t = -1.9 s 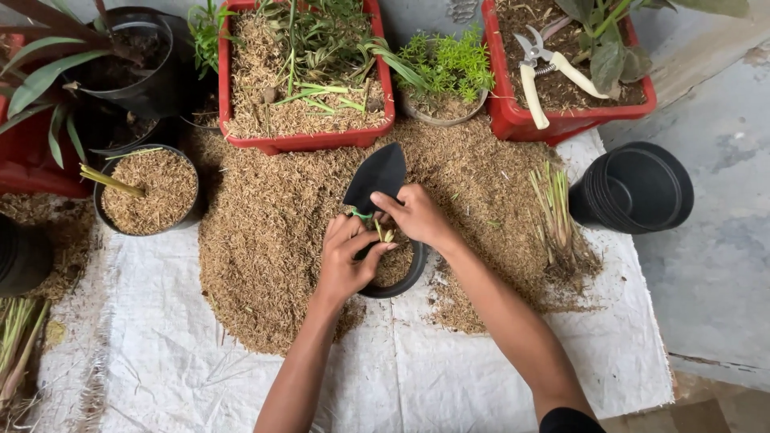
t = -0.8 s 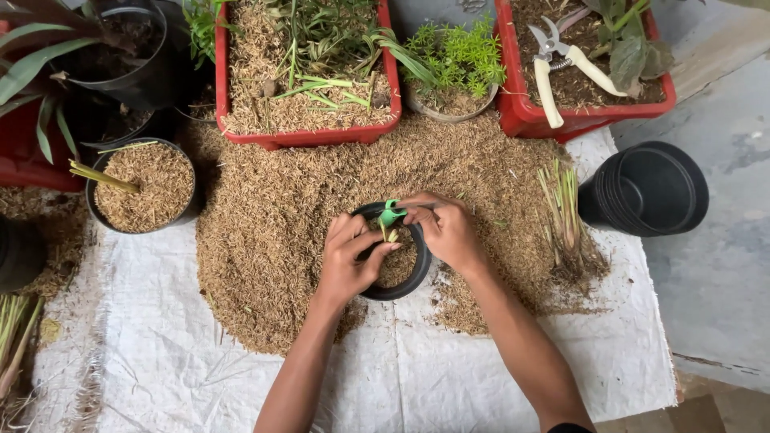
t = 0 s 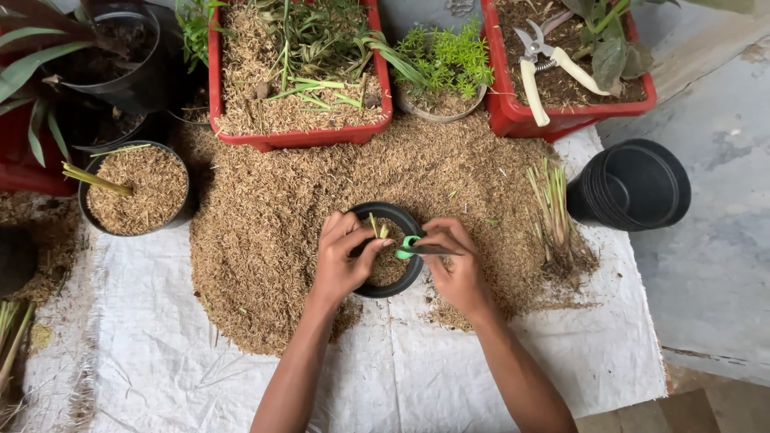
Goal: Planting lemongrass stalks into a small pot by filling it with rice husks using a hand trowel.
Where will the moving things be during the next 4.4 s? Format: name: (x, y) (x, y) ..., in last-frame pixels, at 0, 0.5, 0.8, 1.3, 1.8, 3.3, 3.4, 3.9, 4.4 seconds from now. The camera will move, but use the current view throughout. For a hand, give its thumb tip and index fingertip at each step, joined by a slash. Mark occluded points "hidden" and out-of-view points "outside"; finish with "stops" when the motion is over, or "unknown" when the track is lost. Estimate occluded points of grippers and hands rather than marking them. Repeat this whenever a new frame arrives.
black hand trowel with green handle: (421, 248) (452, 217) (466, 235) (447, 288) (453, 257) (455, 258) (459, 260) (433, 229) (435, 208)
right hand: (420, 246)/(416, 248) (434, 239)/(441, 219) (481, 276)/(480, 248) (459, 306)/(464, 304) (460, 276)/(464, 274) (466, 277)/(466, 272) (473, 279)/(473, 273) (449, 257)/(460, 247) (418, 232)/(413, 223)

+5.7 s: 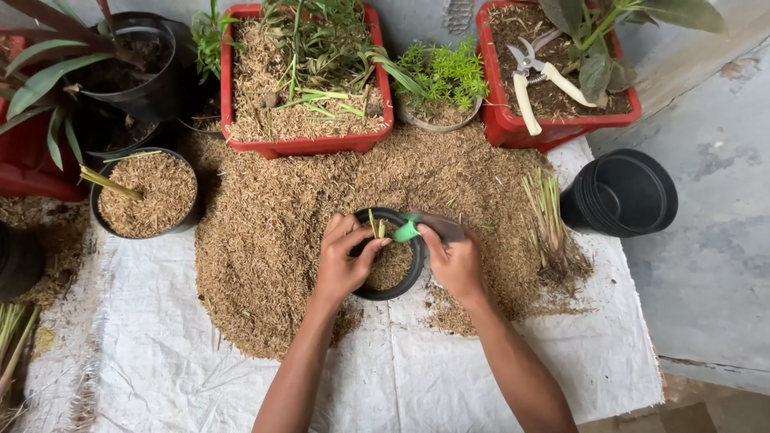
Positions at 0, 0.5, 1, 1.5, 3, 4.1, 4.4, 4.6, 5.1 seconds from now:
black hand trowel with green handle: (426, 227) (440, 252) (420, 234) (400, 209) (453, 246) (451, 253) (456, 245) (442, 230) (466, 200)
right hand: (418, 227)/(409, 229) (433, 250)/(423, 248) (416, 239)/(412, 247) (401, 215)/(400, 224) (437, 261)/(435, 236) (463, 277)/(462, 266) (475, 274)/(477, 255) (461, 266)/(468, 248) (437, 211)/(430, 196)

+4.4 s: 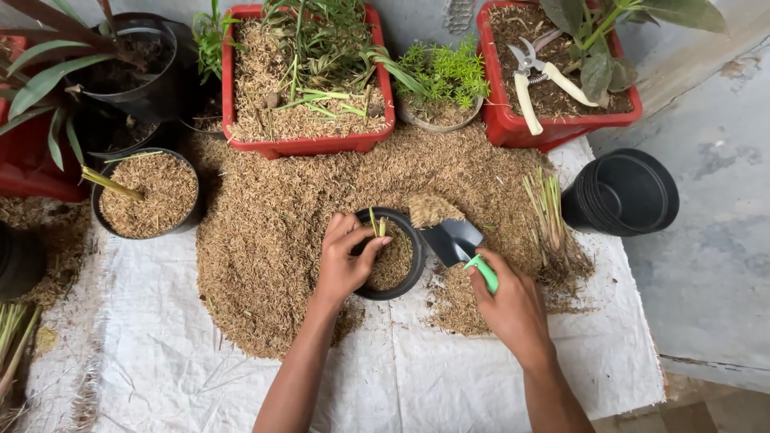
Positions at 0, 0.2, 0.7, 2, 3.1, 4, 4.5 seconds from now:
black hand trowel with green handle: (457, 244) (444, 229) (468, 199) (438, 249) (413, 231) (419, 264) (428, 225)
right hand: (476, 273)/(479, 254) (463, 265)/(469, 247) (439, 211)/(432, 195) (425, 252)/(417, 249) (406, 230)/(399, 220) (410, 260)/(400, 254) (411, 225)/(404, 222)

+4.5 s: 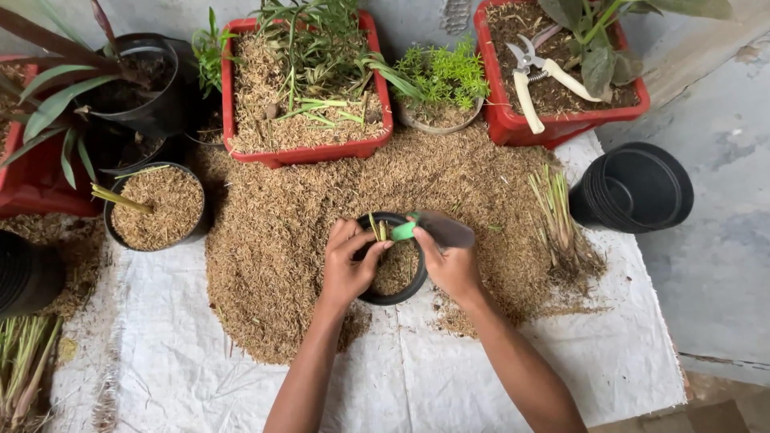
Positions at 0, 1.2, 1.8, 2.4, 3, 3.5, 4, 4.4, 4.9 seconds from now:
black hand trowel with green handle: (428, 229) (469, 215) (462, 284) (452, 249) (461, 246) (435, 213) (430, 202) (425, 218) (442, 250)
short trimmed lemongrass stalks: (379, 231) (380, 232) (394, 243) (394, 243) (394, 243) (377, 241) (372, 234) stops
left hand: (389, 242)/(384, 242) (389, 244)/(382, 243) (404, 256)/(389, 228) (349, 282)/(338, 246) (393, 266)/(375, 231) (389, 249)/(384, 249) (386, 246)/(381, 244) stops
right hand: (411, 229)/(405, 226) (439, 237)/(440, 217) (480, 305)/(476, 299) (464, 268)/(467, 266) (483, 272)/(483, 257) (453, 244)/(457, 237) (407, 207)/(409, 225) (417, 223)/(421, 239) (432, 248)/(424, 251)

